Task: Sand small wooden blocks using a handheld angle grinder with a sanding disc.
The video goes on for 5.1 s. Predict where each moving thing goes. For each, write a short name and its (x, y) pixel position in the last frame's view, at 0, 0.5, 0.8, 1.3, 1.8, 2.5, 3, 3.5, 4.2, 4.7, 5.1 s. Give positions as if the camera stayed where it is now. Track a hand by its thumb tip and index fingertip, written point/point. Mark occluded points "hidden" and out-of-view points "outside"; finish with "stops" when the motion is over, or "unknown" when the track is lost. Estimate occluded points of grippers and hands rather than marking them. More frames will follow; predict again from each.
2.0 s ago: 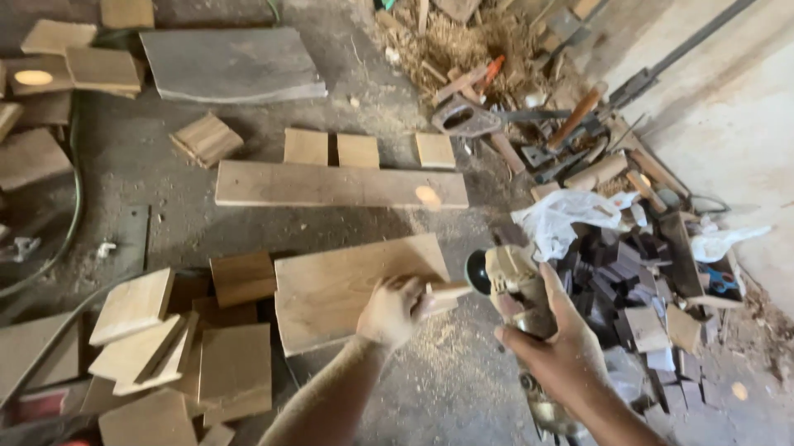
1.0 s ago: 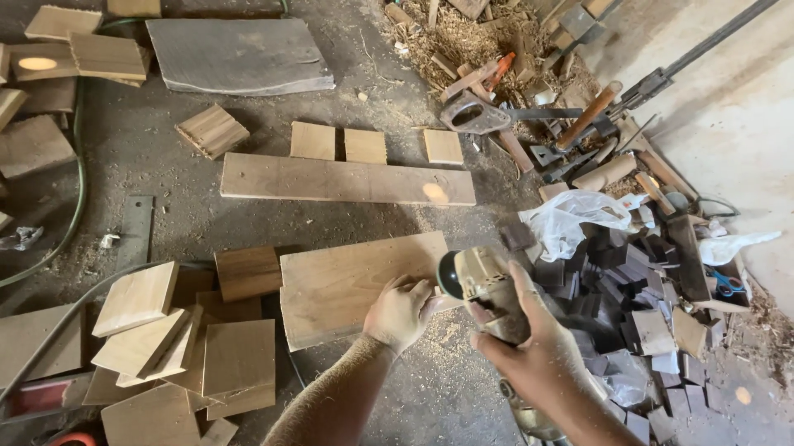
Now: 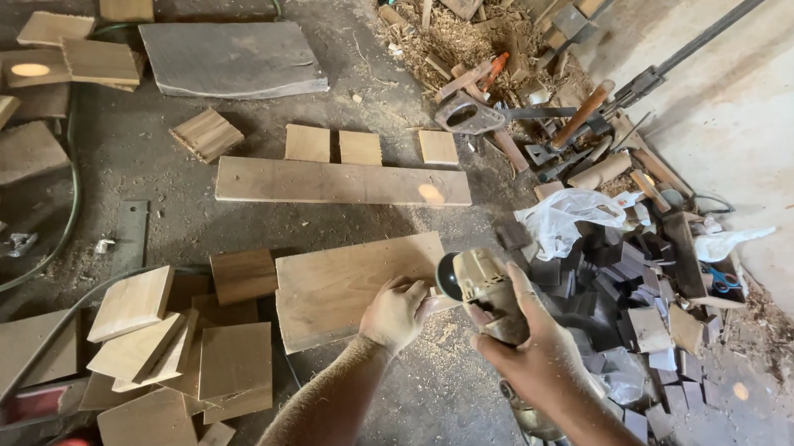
angle grinder: (496, 307) (510, 305) (542, 294) (531, 312) (504, 318) (511, 315) (575, 338) (604, 346) (553, 340) (559, 348) (572, 353)
small square wooden block: (439, 301) (451, 304) (455, 303) (449, 300) (439, 300) (442, 299) (448, 295) (415, 288) (411, 293) (408, 297) (417, 293)
left hand: (430, 300)/(429, 293) (430, 303)/(430, 300) (432, 298)/(431, 293) (435, 304)/(428, 297) (433, 301)/(431, 290) (432, 303)/(427, 298) (426, 306)/(437, 275) (396, 307)/(388, 276) (389, 308)/(381, 302) (392, 300)/(387, 264) (414, 309)/(407, 281)
right hand: (479, 348)/(517, 266) (488, 343)/(532, 263) (513, 327)/(566, 254) (510, 350)/(556, 277) (487, 359)/(530, 276) (495, 352)/(540, 274) (553, 372)/(597, 306) (586, 382)/(628, 315) (536, 378)/(574, 307) (543, 386)/(579, 316) (555, 393)/(593, 321)

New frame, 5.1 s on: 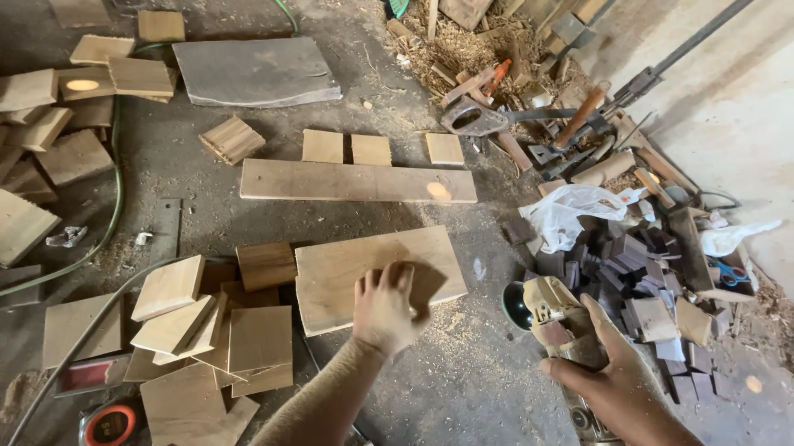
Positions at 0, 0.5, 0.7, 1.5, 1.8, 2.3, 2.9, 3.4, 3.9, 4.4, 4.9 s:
angle grinder: (566, 334) (568, 336) (551, 330) (462, 275) (457, 272) (436, 274) (435, 276) (458, 283) (460, 289) (444, 285) (723, 339)
small square wooden block: (421, 284) (408, 264) (411, 269) (415, 277) (417, 278) (412, 283) (411, 284) (415, 279) (413, 279) (568, 317) (568, 317)
left hand: (418, 298)/(411, 273) (406, 263)/(396, 250) (413, 286)/(386, 239) (406, 306)/(401, 291) (403, 308)/(398, 293) (400, 309)/(399, 291) (401, 308)/(400, 292) (400, 306)/(400, 290) (401, 305)/(401, 290) (376, 278)/(368, 270) (414, 297)/(406, 274)
right hand: (550, 371)/(586, 305) (554, 370)/(587, 306) (538, 363)/(572, 302) (447, 300)/(488, 240) (444, 300)/(479, 241) (426, 300)/(458, 239) (430, 309)/(452, 245) (447, 311)/(479, 253) (447, 318)/(480, 257) (444, 310)/(471, 246) (700, 385)/(744, 294)

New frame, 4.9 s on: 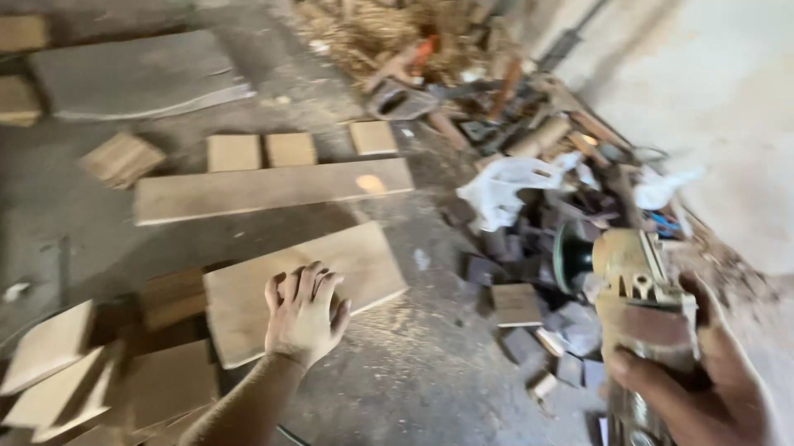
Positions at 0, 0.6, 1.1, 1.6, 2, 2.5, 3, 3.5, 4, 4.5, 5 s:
angle grinder: (640, 320) (686, 384) (669, 352) (684, 359) (623, 335) (560, 329) (530, 319) (495, 314) (425, 277) (388, 270) (376, 273)
small square wooden block: (515, 305) (515, 305) (529, 307) (532, 286) (459, 262) (377, 277) (363, 281) (339, 283) (316, 282) stops
left hand: (350, 301)/(339, 277) (506, 341)/(507, 304) (504, 331)/(491, 305) (517, 306)/(511, 285) (446, 268)/(441, 238) (368, 279)/(378, 275) (384, 301)/(367, 259) (365, 305)/(334, 260) (344, 318)/(337, 297) (338, 309)/(332, 299) (341, 306)/(335, 302)
right hand: (619, 370)/(659, 269) (713, 418)/(723, 353) (774, 353)/(736, 332) (740, 328)/(687, 334) (638, 326)/(611, 311) (545, 382)/(570, 297) (514, 364)/(555, 290) (480, 354)/(523, 282) (403, 312)/(448, 232) (377, 304)/(407, 235) (353, 300)/(381, 234)

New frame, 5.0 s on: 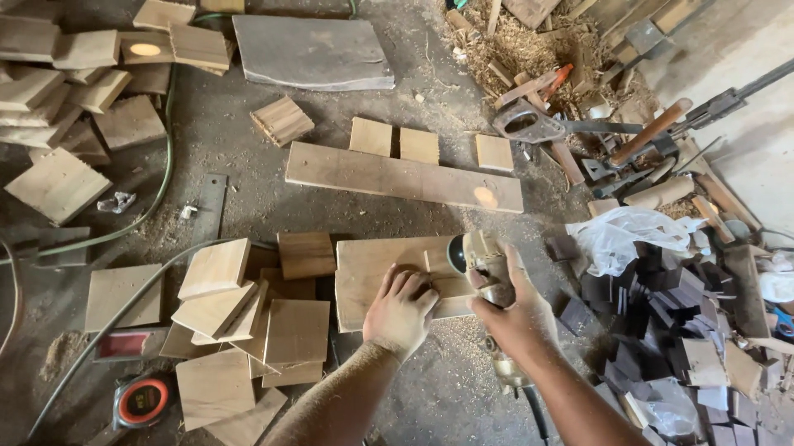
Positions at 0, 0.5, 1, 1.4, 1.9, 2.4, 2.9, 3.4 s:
angle grinder: (491, 279) (467, 276) (507, 281) (511, 287) (589, 341) (638, 370) (619, 370) (610, 362)
small square wooden block: (447, 274) (439, 286) (448, 272) (447, 270) (443, 267) (435, 339) (364, 305) (284, 268)
left hand: (437, 300)/(433, 295) (434, 298)/(431, 300) (434, 297)/(428, 297) (428, 301)/(429, 290) (438, 298)/(427, 277) (431, 355)/(431, 327) (348, 315)/(360, 300) (279, 297)/(246, 258)
right hand: (465, 299)/(502, 242) (451, 302)/(480, 242) (485, 305)/(524, 249) (494, 317)/(540, 259) (565, 389)/(613, 305) (621, 426)/(670, 336) (606, 422)/(647, 349) (607, 402)/(630, 341)

